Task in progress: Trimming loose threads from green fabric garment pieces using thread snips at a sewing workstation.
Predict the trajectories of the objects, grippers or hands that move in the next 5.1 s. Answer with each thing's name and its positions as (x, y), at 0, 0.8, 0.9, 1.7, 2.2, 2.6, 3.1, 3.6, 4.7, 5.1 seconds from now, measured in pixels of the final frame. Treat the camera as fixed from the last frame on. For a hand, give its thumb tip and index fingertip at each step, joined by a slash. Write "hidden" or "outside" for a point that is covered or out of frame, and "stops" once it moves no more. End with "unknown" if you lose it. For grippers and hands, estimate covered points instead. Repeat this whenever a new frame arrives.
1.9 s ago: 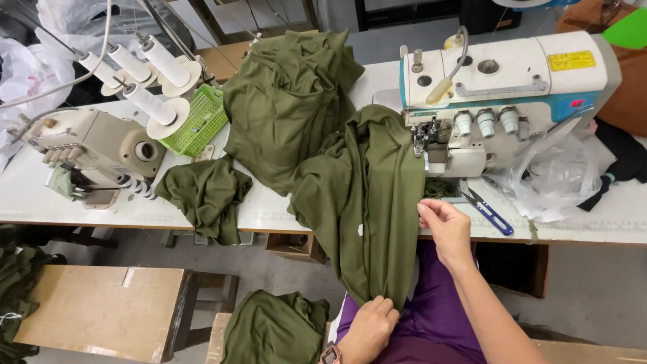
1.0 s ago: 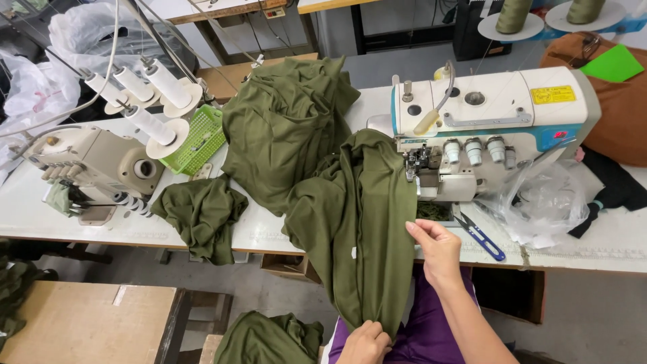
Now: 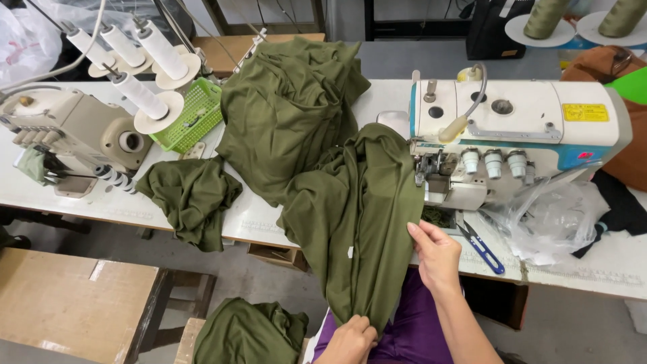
left hand: (375, 340)/(367, 342) (381, 310)/(377, 314) (374, 305)/(373, 306) (382, 317)/(380, 318) (387, 312)/(386, 311) (387, 311)/(386, 307) (376, 304)/(378, 305) (381, 310)/(386, 309) (375, 307)/(375, 308) (376, 310)/(375, 310)
right hand: (411, 227)/(417, 219) (414, 216)/(417, 211) (416, 219)/(416, 214) (409, 222)/(414, 222) (417, 227)/(415, 223) (418, 225)/(413, 221) (422, 218)/(415, 213) (412, 224)/(414, 220) (410, 223)/(409, 218) (408, 229)/(407, 217)

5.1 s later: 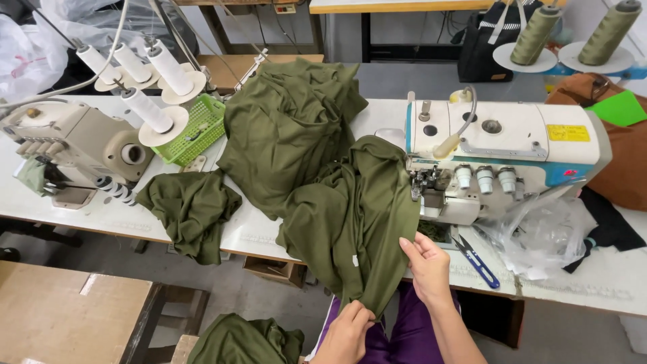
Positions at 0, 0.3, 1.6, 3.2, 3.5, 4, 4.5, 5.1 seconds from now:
olive green garment with small white tag: (357, 222) (357, 219) (348, 206) (342, 201) stops
left hand: (372, 321)/(370, 321) (374, 312)/(374, 313) (390, 254)/(402, 252) (409, 206)/(412, 204) (406, 196)/(409, 200) (408, 221)/(411, 218) (410, 217)/(418, 208) (400, 215)/(414, 210)
right hand: (403, 241)/(402, 229) (405, 231)/(404, 222) (408, 223)/(408, 223) (389, 224)/(382, 224) (422, 228)/(426, 224) (382, 252)/(381, 241) (392, 273)/(396, 282) (450, 261)/(448, 250)

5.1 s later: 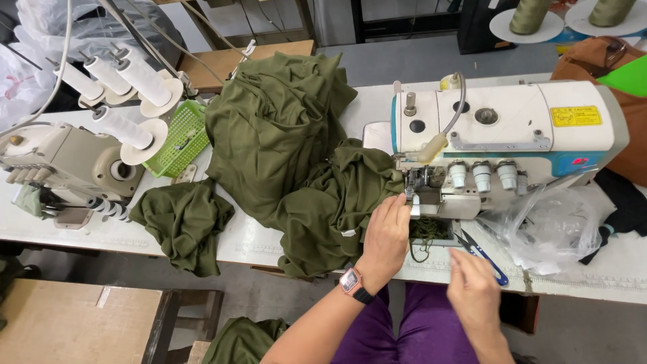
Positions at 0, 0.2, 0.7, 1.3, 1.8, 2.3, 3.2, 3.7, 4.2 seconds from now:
olive green garment with small white tag: (334, 207) (331, 208) (324, 209) (322, 223) (339, 231) (351, 236) (364, 246) (365, 243) (350, 244)
blue thread snips: (486, 260) (472, 255) (473, 247) (399, 202) (456, 261) (484, 269) stops
left hand: (393, 221)/(407, 215) (388, 214)/(402, 213) (378, 196)/(391, 182) (370, 233)/(379, 215) (387, 320)/(397, 322) (386, 340)/(383, 341) (360, 187)/(368, 183) (350, 193)/(353, 179) (332, 185)/(335, 170)
right hand: (451, 264)/(449, 251) (471, 263)/(475, 255) (464, 250)/(473, 239) (408, 213)/(409, 201) (443, 252)/(452, 241) (419, 268)/(413, 263) (405, 243)/(410, 234) (426, 288)/(422, 289) (388, 242)/(387, 239)

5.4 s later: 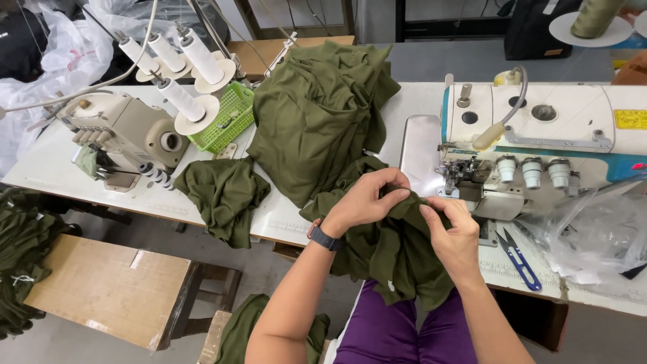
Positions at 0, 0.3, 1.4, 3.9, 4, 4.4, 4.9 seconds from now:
olive green garment with small white tag: (389, 241) (393, 246) (381, 226) (374, 245) (374, 248) (366, 254) (413, 328)
left hand: (407, 192)/(410, 190) (419, 211)/(420, 209) (397, 221)/(401, 225) (371, 244)/(373, 244) (368, 252)/(372, 251) (398, 319)/(402, 321) (416, 314)/(418, 314)
right hand: (424, 206)/(425, 201) (427, 215)/(425, 213) (428, 229)/(426, 229) unknown

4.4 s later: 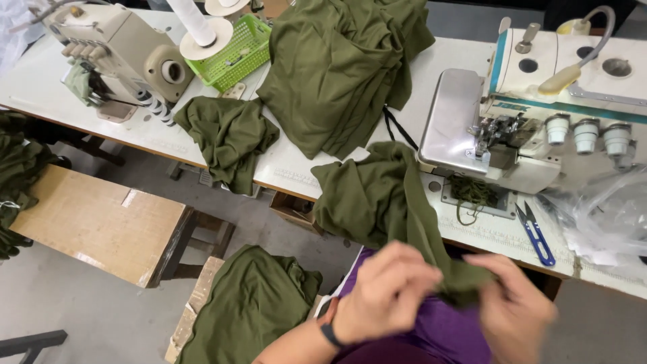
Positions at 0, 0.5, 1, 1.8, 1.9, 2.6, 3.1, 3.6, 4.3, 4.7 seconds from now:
olive green garment with small white tag: (389, 207) (425, 288) (416, 285) (415, 279) (416, 279) (418, 280) (409, 281) (414, 279) (415, 278) (406, 270)
blue thread snips: (536, 236) (536, 236) (536, 236) (536, 236) (536, 236) (536, 236) (536, 236) (530, 224) (484, 267) (437, 272)
left hand: (428, 273)/(434, 274) (432, 274)/(434, 274) (423, 261)/(424, 259) (428, 271)/(431, 280) (434, 285)/(435, 285) (428, 304)/(432, 287) (417, 278)/(424, 271) (417, 271)/(416, 266) (415, 264)/(414, 264) (417, 271)/(418, 263)
right hand: (490, 280)/(469, 261) (483, 286)/(481, 286) (437, 302)/(445, 262) (444, 250)/(437, 257) (449, 252)/(441, 261) (453, 256)/(446, 265) (445, 290)/(433, 284) (524, 230)/(525, 227) (475, 271)/(478, 260) (430, 271)/(424, 259)

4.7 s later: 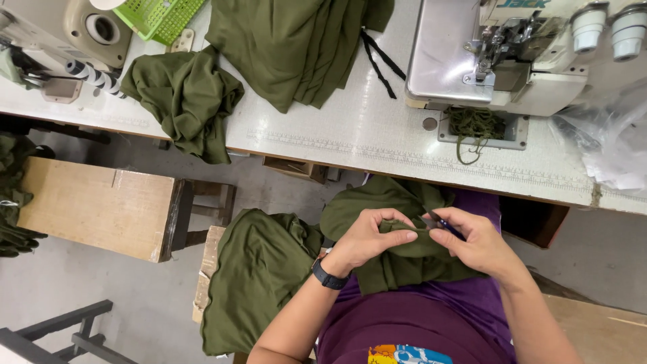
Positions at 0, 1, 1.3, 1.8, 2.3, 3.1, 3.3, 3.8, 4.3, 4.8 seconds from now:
blue thread snips: (441, 224) (435, 249) (434, 249) (429, 248) (429, 245) (432, 252) (433, 249) (434, 256) (435, 267) (434, 266)
left hand: (416, 234)/(417, 224) (420, 248)/(422, 240) (420, 246)/(419, 245) (421, 247)/(420, 246) (422, 250)/(422, 242) (423, 255)/(423, 248) (419, 246)/(419, 242) (422, 259)/(424, 254) (423, 270)/(425, 264) (421, 269)/(424, 262)
right hand: (431, 229)/(425, 216) (430, 253)/(419, 247) (427, 257)/(420, 254) (432, 255)/(426, 263) (432, 252)/(425, 256) (427, 258)/(421, 253) (432, 255)/(429, 259) (426, 262)/(421, 260) (431, 273)/(423, 277) (427, 271)/(431, 281)

